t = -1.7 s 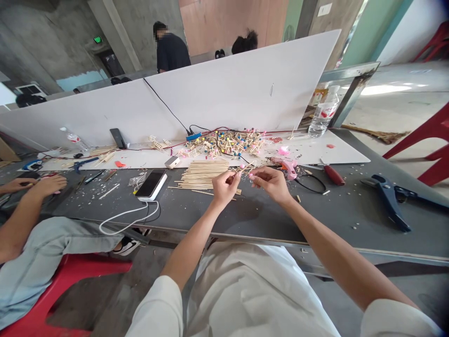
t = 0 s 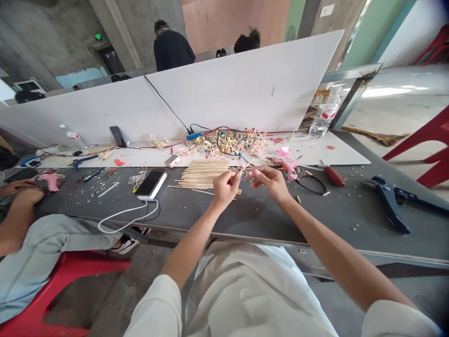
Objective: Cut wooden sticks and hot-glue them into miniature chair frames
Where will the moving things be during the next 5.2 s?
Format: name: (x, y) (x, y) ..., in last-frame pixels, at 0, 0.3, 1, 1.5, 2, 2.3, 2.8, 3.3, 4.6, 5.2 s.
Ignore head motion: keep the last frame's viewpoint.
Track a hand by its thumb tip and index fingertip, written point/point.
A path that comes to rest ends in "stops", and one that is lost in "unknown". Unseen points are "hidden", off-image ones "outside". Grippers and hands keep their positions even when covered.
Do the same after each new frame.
right hand: (254, 173)/(250, 173) (247, 178)/(248, 175) (248, 177)/(249, 177) (251, 175)/(249, 181) (252, 174)/(247, 179) (252, 173)/(247, 179) (248, 178)/(246, 174) (249, 177)/(248, 174) (251, 179)/(247, 172) (248, 181)/(246, 176)

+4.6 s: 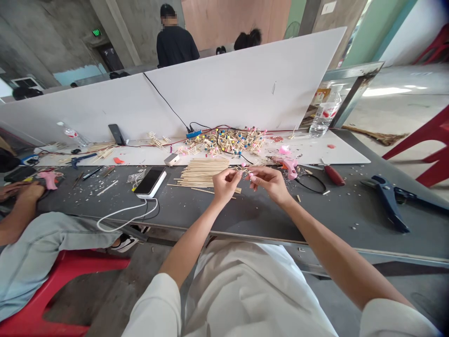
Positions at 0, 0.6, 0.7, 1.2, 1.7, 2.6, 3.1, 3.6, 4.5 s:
small stick frame with pink tips: (242, 169) (242, 170) (242, 170) (239, 168) (239, 171) (243, 170) (244, 175) (235, 187) (262, 136)
small stick cross with pink tips: (253, 177) (251, 177) (251, 177) (249, 172) (249, 172) (253, 174) (253, 178) (265, 166) (302, 142)
left hand: (243, 171)/(238, 180) (244, 171)/(238, 181) (244, 171)/(238, 181) (239, 172)/(236, 177) (241, 174)/(238, 180) (247, 179)/(247, 180) (248, 181)/(248, 180) (238, 177)/(239, 178) (263, 131)/(264, 133)
right hand: (251, 178)/(247, 170) (248, 180)/(246, 175) (248, 180)/(246, 174) (253, 172)/(249, 172) (248, 175)/(247, 179) (252, 175)/(250, 174) (252, 176)/(249, 178) (269, 162)/(268, 162) (310, 139)/(311, 139)

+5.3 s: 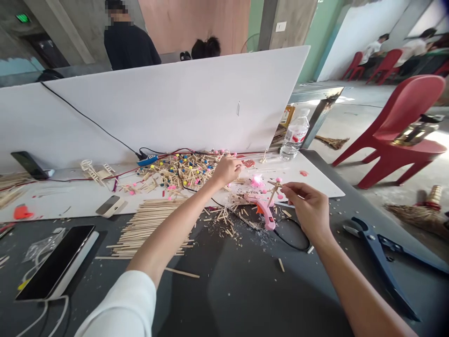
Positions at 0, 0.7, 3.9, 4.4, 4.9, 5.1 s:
dark blue cutting shears: (379, 255) (379, 255) hidden hidden hidden (241, 203)
small stick cross with pink tips: (275, 189) (237, 169) hidden hidden hidden hidden
long thin wooden stick: (177, 271) (177, 271) (172, 266) (165, 260) (178, 223) (186, 222)
left hand: (239, 166)/(240, 171) (188, 235)/(193, 236) (158, 276)/(160, 277) (154, 273)/(160, 276) (175, 217)/(172, 221) (186, 220)/(179, 224)
right hand: (283, 188)/(283, 187) (239, 166)/(242, 166) unknown

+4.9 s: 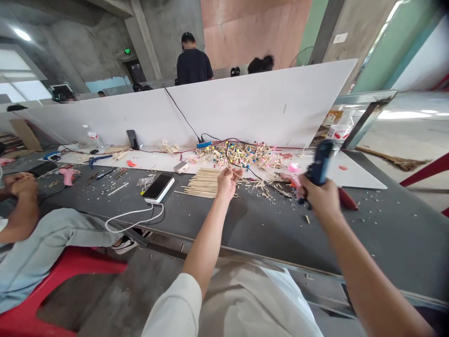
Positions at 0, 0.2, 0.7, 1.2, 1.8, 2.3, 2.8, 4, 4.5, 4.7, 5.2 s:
dark blue cutting shears: hidden (277, 179) (278, 180) (288, 179) (284, 179) (277, 184) (272, 186) (271, 189) (277, 186) stops
long thin wooden stick: (232, 174) (236, 177) (251, 180) (257, 184) (258, 186) (252, 181) (251, 181) (253, 181) (256, 181) stops
left hand: (233, 166)/(232, 168) (238, 172)/(233, 173) (255, 177)/(248, 178) (262, 184)/(261, 191) (262, 188)/(266, 189) (257, 179)/(258, 182) stops

